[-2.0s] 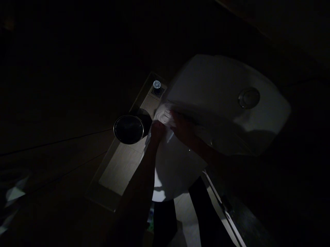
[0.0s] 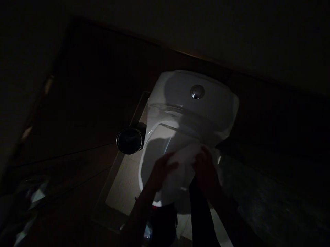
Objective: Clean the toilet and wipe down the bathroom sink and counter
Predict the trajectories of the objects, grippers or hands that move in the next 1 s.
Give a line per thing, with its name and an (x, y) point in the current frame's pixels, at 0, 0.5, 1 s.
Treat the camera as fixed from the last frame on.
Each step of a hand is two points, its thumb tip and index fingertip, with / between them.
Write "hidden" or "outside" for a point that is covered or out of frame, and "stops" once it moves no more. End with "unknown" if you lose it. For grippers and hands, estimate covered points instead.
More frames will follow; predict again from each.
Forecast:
white cleaning cloth: (184, 165) (153, 126) (167, 124)
left hand: (178, 162)/(176, 152) (154, 132)/(156, 128) (168, 126)/(166, 126)

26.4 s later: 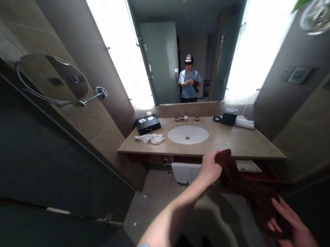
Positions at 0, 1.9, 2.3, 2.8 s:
dark red cloth: (247, 189) (188, 141) stops
left hand: (222, 162)/(227, 157) (186, 134)/(186, 134) (183, 136)/(184, 137) (183, 140)/(185, 140)
right hand: (256, 187)/(257, 182) (191, 141)/(189, 140) (194, 118)/(194, 119) (192, 124)/(192, 124)

